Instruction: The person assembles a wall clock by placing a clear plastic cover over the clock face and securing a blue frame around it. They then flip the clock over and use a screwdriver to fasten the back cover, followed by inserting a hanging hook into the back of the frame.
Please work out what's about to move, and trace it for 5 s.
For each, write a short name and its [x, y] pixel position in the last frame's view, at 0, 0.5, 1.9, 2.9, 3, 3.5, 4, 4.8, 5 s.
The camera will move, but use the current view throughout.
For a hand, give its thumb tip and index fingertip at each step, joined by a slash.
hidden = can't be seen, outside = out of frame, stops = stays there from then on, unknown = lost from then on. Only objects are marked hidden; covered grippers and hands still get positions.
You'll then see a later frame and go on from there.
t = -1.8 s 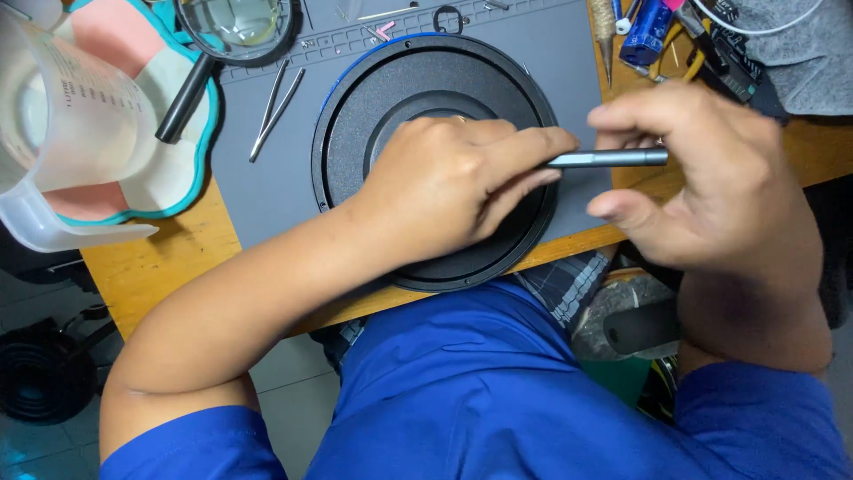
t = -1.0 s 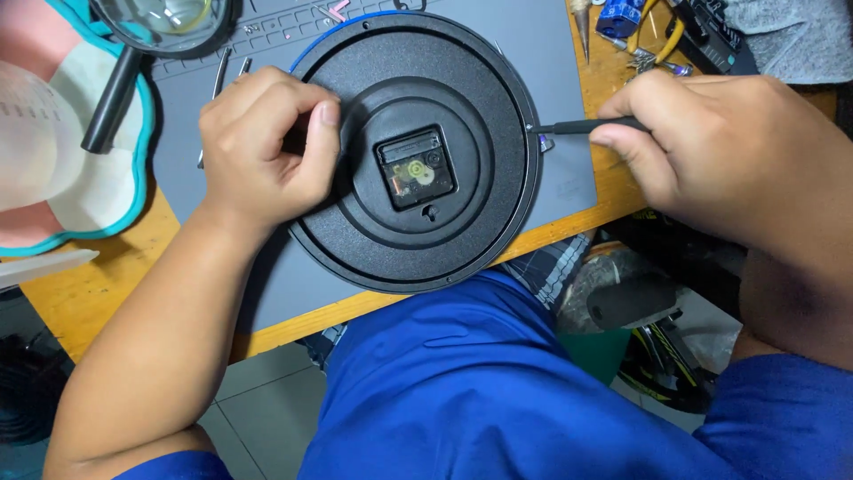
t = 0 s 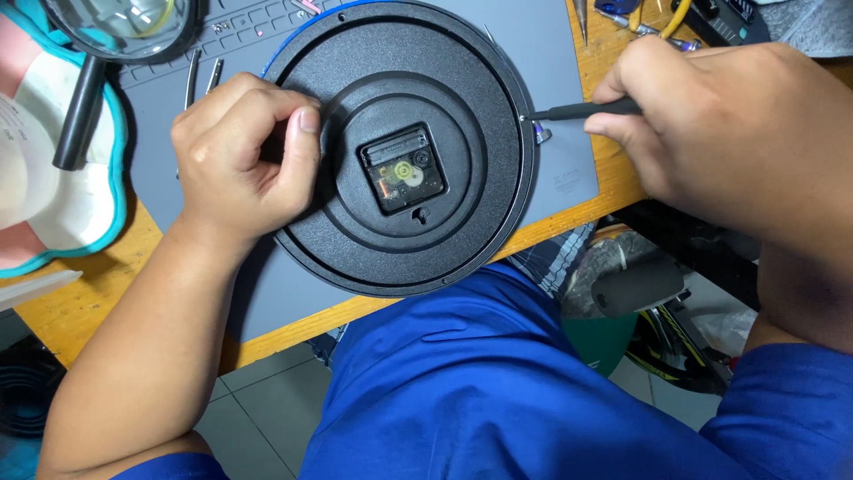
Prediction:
gray pen-style screwdriver: [600, 108] [613, 111] [494, 8] [376, 210] [371, 220] [366, 238] [324, 257] [303, 270] [315, 278]
tiny silver screw: hidden hidden [371, 9] [243, 215] [242, 211] [259, 220] [224, 262] [209, 287] [214, 294]
left hand: [302, 104]/[312, 121] [308, 108]/[317, 122] [252, 79]/[247, 40] [222, 187]/[238, 124] [214, 195]/[233, 126] [238, 200]/[231, 137] [194, 280]/[190, 191] [152, 240]/[169, 212] [150, 241]/[175, 211]
right hand: [607, 116]/[626, 94] [610, 120]/[630, 102] [540, 4]/outside [410, 221]/[419, 193] [408, 229]/[417, 210] [396, 249]/[410, 230] [347, 263]/[359, 240] [321, 266]/[333, 254] [337, 275]/[346, 261]

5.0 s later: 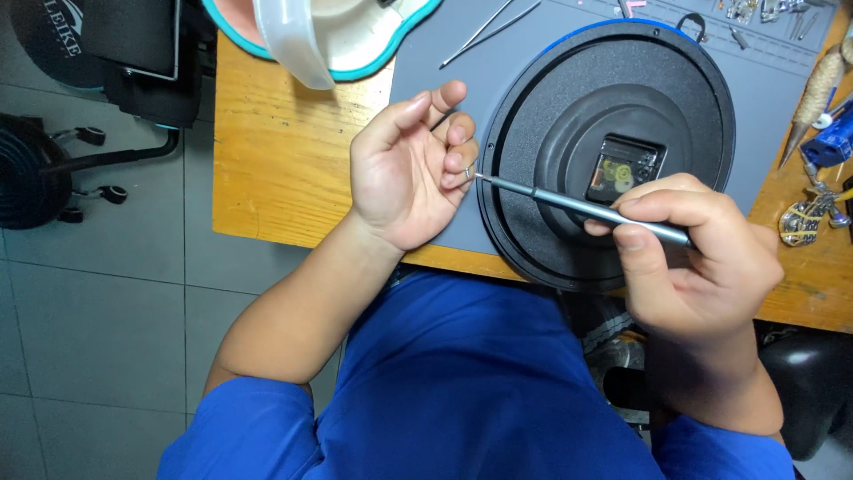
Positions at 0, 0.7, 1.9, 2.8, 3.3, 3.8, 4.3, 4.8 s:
gray pen-style screwdriver: [584, 208] [594, 200] [600, 180] [585, 186] [595, 177] [555, 162] [545, 150] [525, 144]
tiny silver screw: [473, 173] [485, 162] [492, 136] [487, 139] [506, 151] [488, 145] stops
left hand: [423, 102]/[462, 92] [434, 96]/[473, 86] [476, 128]/[487, 131] [477, 132]/[491, 134] [489, 214]/[488, 193] [490, 215]/[488, 179] stops
right hand: [621, 215]/[628, 208] [632, 206]/[639, 203] [638, 195]/[647, 187] [615, 207]/[622, 194] [613, 182]/[625, 181] [560, 166]/[574, 165] [568, 174]/[603, 167] [562, 161]/[577, 157]

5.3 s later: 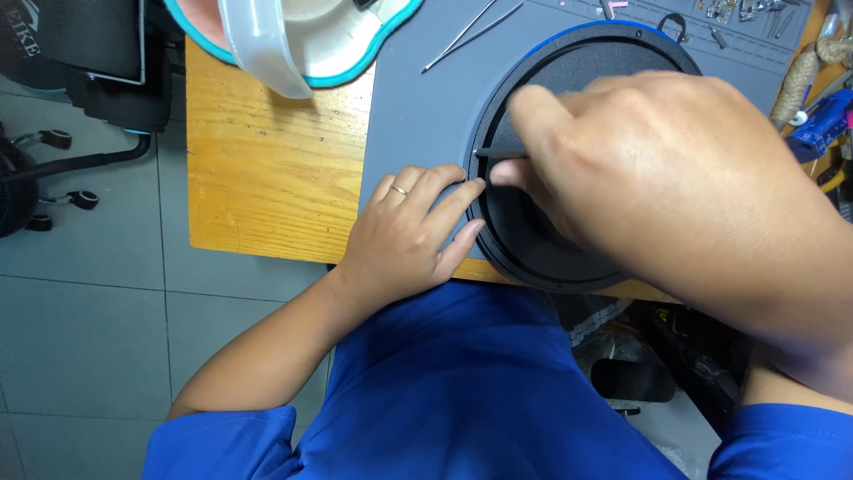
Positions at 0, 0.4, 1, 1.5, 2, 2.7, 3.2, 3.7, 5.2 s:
round wall clock with blue frame and black back: [588, 155] [588, 155] [588, 155] [588, 155] [588, 155] [588, 155] [588, 155] [588, 155] [641, 119]
gray pen-style screwdriver: [517, 153] [505, 155] [504, 153] [494, 154] [506, 153] [496, 155] outside outside outside
tiny silver screw: [476, 152] [474, 153] [473, 153] [472, 152] [473, 151] [474, 152] [501, 151] hidden hidden
left hand: [480, 218]/[480, 184] [479, 219]/[477, 185] [479, 220]/[475, 186] [479, 224]/[475, 184] [480, 221]/[476, 185] [478, 220]/[474, 184] [487, 218]/[491, 177] [506, 188]/[477, 117] [514, 151]/[508, 113]
right hand: [505, 168]/[577, 147] [533, 165]/[568, 162] [503, 158]/[569, 159] [543, 148]/[566, 171] [512, 158]/[579, 168] [557, 142]/[570, 167] outside [782, 224]/[804, 200] outside

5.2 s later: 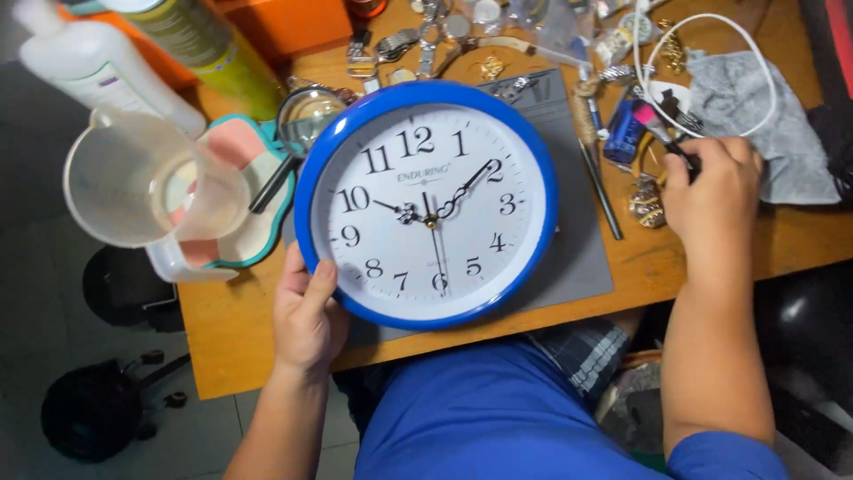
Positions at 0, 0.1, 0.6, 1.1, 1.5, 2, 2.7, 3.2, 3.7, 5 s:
round wall clock with blue frame and black back: [426, 205] [418, 196] [423, 167] [385, 145] [358, 135] [364, 119] [381, 127] [372, 125] [392, 150] [423, 110]
small brush with pink bristles: [670, 141] [695, 127] [447, 142] [551, 127] [495, 190] [475, 175] [456, 34] [538, 22] [596, 85] hidden
left hand: [329, 264]/[330, 241] [325, 263]/[325, 244] [363, 256]/[349, 240] [328, 246]/[309, 225] [313, 235]/[291, 213] [320, 227]/[290, 205] [324, 226]/[299, 205] [305, 234]/[276, 191] [297, 255]/[271, 216] [290, 199]/[317, 160]
right hand: [673, 158]/[683, 149] [702, 153]/[713, 145] [486, 172]/[467, 143] [562, 142]/[565, 122] [504, 201]/[499, 187] [490, 171]/[478, 163] [482, 63]/[465, 22] [572, 53]/[566, 3] [634, 95]/[606, 73] [490, 262]/[503, 190]

